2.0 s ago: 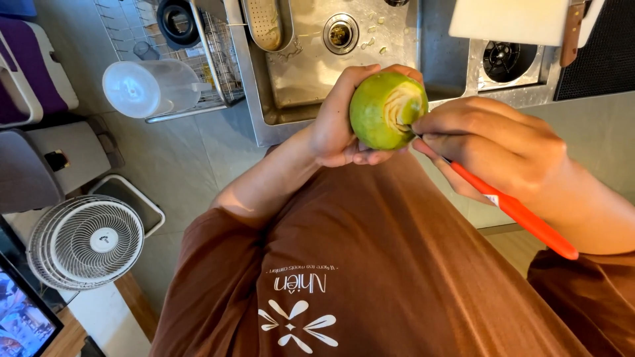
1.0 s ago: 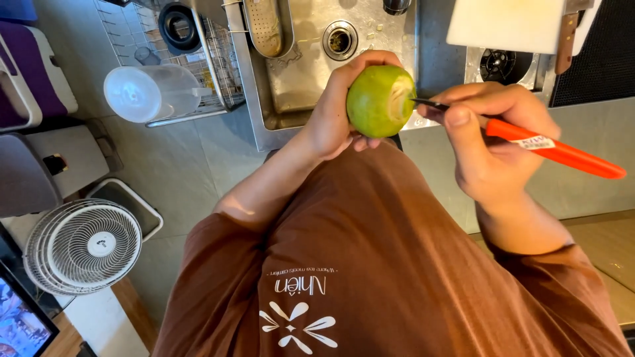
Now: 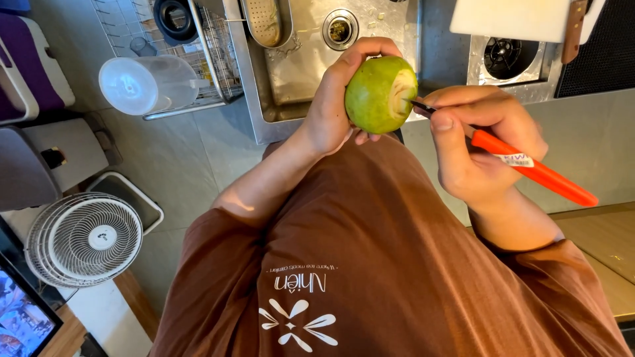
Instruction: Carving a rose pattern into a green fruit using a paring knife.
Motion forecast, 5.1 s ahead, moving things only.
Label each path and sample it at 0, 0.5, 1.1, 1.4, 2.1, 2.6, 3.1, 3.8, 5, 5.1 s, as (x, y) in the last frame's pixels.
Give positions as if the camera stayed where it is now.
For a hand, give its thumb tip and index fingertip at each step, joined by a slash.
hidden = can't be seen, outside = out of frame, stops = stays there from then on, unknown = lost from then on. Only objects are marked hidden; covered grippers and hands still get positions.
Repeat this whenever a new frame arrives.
orange-handled paring knife: (500, 150) (494, 160) (487, 163) (495, 165) (497, 172) (492, 170) (487, 164) (454, 173) (485, 143) (493, 151)
left hand: (351, 52)/(393, 56) (353, 45)/(402, 58) (359, 48)/(404, 72) (359, 46)/(408, 71) (365, 51)/(416, 81) (373, 50)/(417, 92) (365, 44)/(404, 104) (357, 42)/(405, 101) (361, 47)/(407, 103) (357, 41)/(404, 100)
right hand: (442, 107)/(456, 114) (433, 115)/(452, 120) (418, 118)/(447, 127) (424, 123)/(447, 126) (426, 127)/(450, 131) (417, 128)/(436, 130) (422, 127)/(444, 128) (413, 128)/(432, 134) (437, 86)/(456, 93) (441, 100)/(464, 104)

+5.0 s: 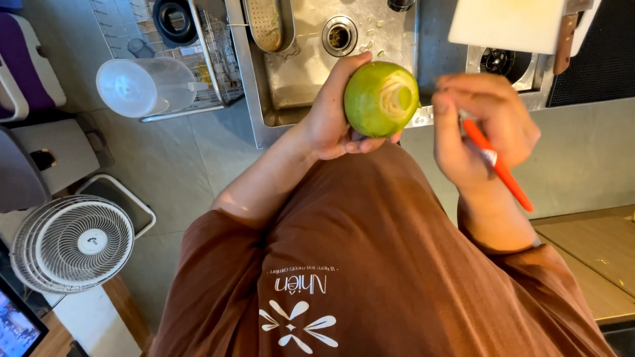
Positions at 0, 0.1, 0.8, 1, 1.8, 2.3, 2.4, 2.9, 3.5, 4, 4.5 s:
green fruit with carved rose: (381, 99) (378, 95) (385, 89) (382, 89) (379, 94) (371, 109) (371, 110) (369, 109) (370, 110) (366, 109) (360, 90)
orange-handled paring knife: (482, 145) (489, 152) (517, 141) (507, 145) (504, 148) (509, 143) (510, 145) (505, 146) (494, 141) (489, 151) (533, 135)
left hand: (361, 50)/(405, 106) (357, 45)/(402, 103) (348, 49)/(406, 52) (348, 42)/(408, 61) (352, 52)/(400, 58) (353, 66)/(410, 87) (355, 67)/(408, 93) (355, 68)/(404, 92) (355, 69)/(400, 96) (349, 66)/(406, 90) (306, 69)/(384, 57)
right hand: (436, 89)/(454, 95) (439, 102)/(462, 107) (465, 116)/(480, 104) (454, 111)/(467, 108) (440, 107)/(457, 112) (431, 112)/(444, 118) (431, 116)/(445, 119) (428, 115)/(449, 122) (418, 115)/(435, 123) (413, 119)/(433, 127) (507, 75)/(517, 85)

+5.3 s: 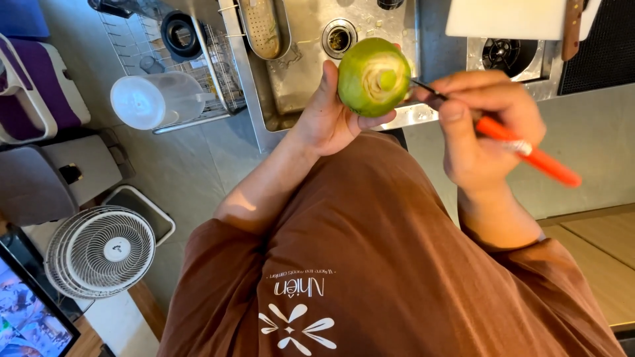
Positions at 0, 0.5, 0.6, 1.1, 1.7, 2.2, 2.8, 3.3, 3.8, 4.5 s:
green fruit with carved rose: (374, 77) (379, 83) (379, 81) (377, 98) (370, 121) (368, 129) (367, 128) (367, 125) (364, 131) (360, 142)
orange-handled paring knife: (496, 131) (520, 87) (527, 93) (481, 165) (499, 169) (485, 175) (474, 185) (483, 175) (492, 175) (484, 189)
left hand: (322, 60)/(390, 51) (330, 55)/(403, 55) (330, 55)/(401, 54) (345, 93)/(390, 66) (352, 129)/(392, 90) (349, 141)/(391, 103) (350, 147)/(380, 102) (347, 139)/(381, 91) (335, 143)/(376, 104) (328, 142)/(409, 95)
right hand: (451, 102)/(459, 96) (482, 55)/(487, 65) (494, 61)/(503, 64) (420, 124)/(437, 120) (419, 136)/(434, 134) (410, 143)/(424, 143) (398, 155)/(415, 146) (411, 137)/(417, 135) (415, 144)/(438, 150) (396, 160)/(414, 155)

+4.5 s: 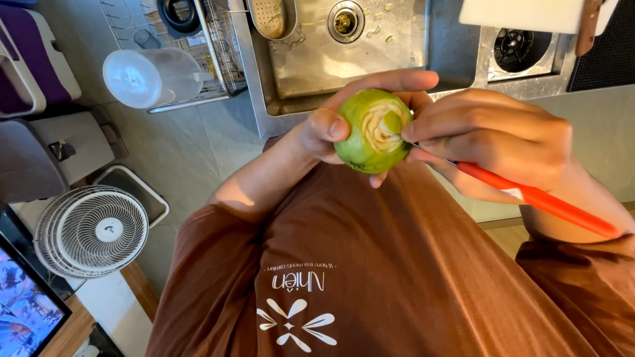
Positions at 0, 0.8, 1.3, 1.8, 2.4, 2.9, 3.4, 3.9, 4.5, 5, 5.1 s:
green fruit with carved rose: (373, 131) (378, 81) (379, 83) (375, 91) (382, 47) (400, 35) (397, 40) (383, 41) (338, 35) (345, 32) (355, 39)
orange-handled paring knife: (508, 186) (482, 157) (450, 160) (446, 166) (524, 86) (538, 67) (511, 67) (540, 75) (582, 336) (585, 182) (547, 101)
left hand: (340, 130)/(427, 82) (335, 43)/(404, 52) (340, 41)/(406, 59) (343, 49)/(408, 59) (354, 29)/(390, 13) (369, 14)/outside (369, 17)/(400, 13) (353, 12)/(398, 26) (296, 15)/(350, 4) (297, 6)/outside (307, 11)/outside
right hand: (412, 152)/(434, 147) (427, 110)/(450, 110) (412, 111)/(433, 119) (416, 117)/(434, 123) (506, 59)/(500, 68) (523, 34)/(520, 38) (490, 35)/(489, 39) (522, 49)/(517, 52) (438, 262)/(484, 236) (515, 85)/(527, 77) (501, 55)/(520, 45)

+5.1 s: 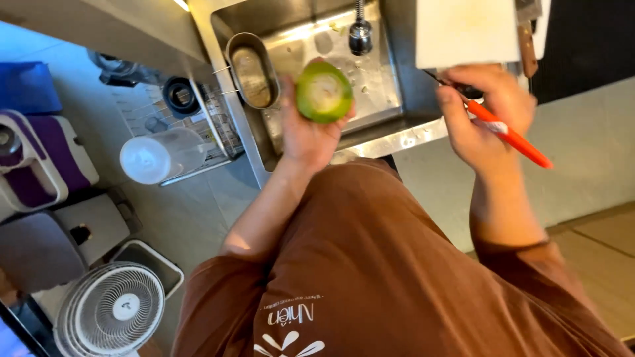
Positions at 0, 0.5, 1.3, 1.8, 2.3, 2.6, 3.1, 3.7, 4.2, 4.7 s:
green fruit with carved rose: (323, 92) (349, 95) (358, 87) (354, 90) (357, 91) (357, 93) (356, 97) (356, 102) (355, 106) (351, 112)
orange-handled paring knife: (486, 116) (476, 102) (469, 65) (459, 105) (443, 119) (442, 125) (436, 133) (436, 137) (444, 135) (456, 108)
left hand: (279, 78)/(323, 61) (313, 86)/(343, 60) (317, 100)/(349, 67) (309, 107)/(362, 79) (312, 110)/(356, 71) (313, 112)/(340, 68) (313, 118)/(337, 75) (312, 124)/(338, 77) (315, 127)/(338, 81) (320, 129)/(331, 87)
right hand: (440, 87)/(452, 78) (435, 88)/(437, 79) (433, 68)/(424, 56) (408, 107)/(408, 96) (390, 116)/(397, 109) (390, 117)/(396, 111) (395, 127)/(390, 118) (398, 132)/(392, 121) (404, 135)/(402, 125) (406, 107)/(410, 101)

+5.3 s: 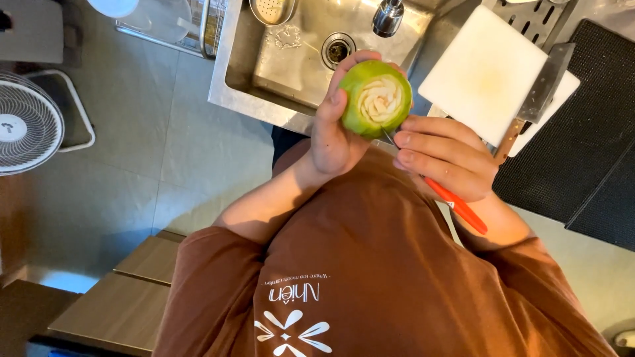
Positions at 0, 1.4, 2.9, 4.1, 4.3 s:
orange-handled paring knife: (433, 184) (437, 190) (490, 155) (432, 174) (434, 175)
left hand: (338, 94)/(373, 62) (338, 70)/(391, 73) (325, 66)/(378, 68) (335, 55)/(393, 77) (335, 55)/(395, 78)
right hand: (390, 153)/(401, 148) (410, 157)/(403, 148) (438, 128)/(445, 120) (389, 144)/(394, 134) (388, 143)/(395, 136)

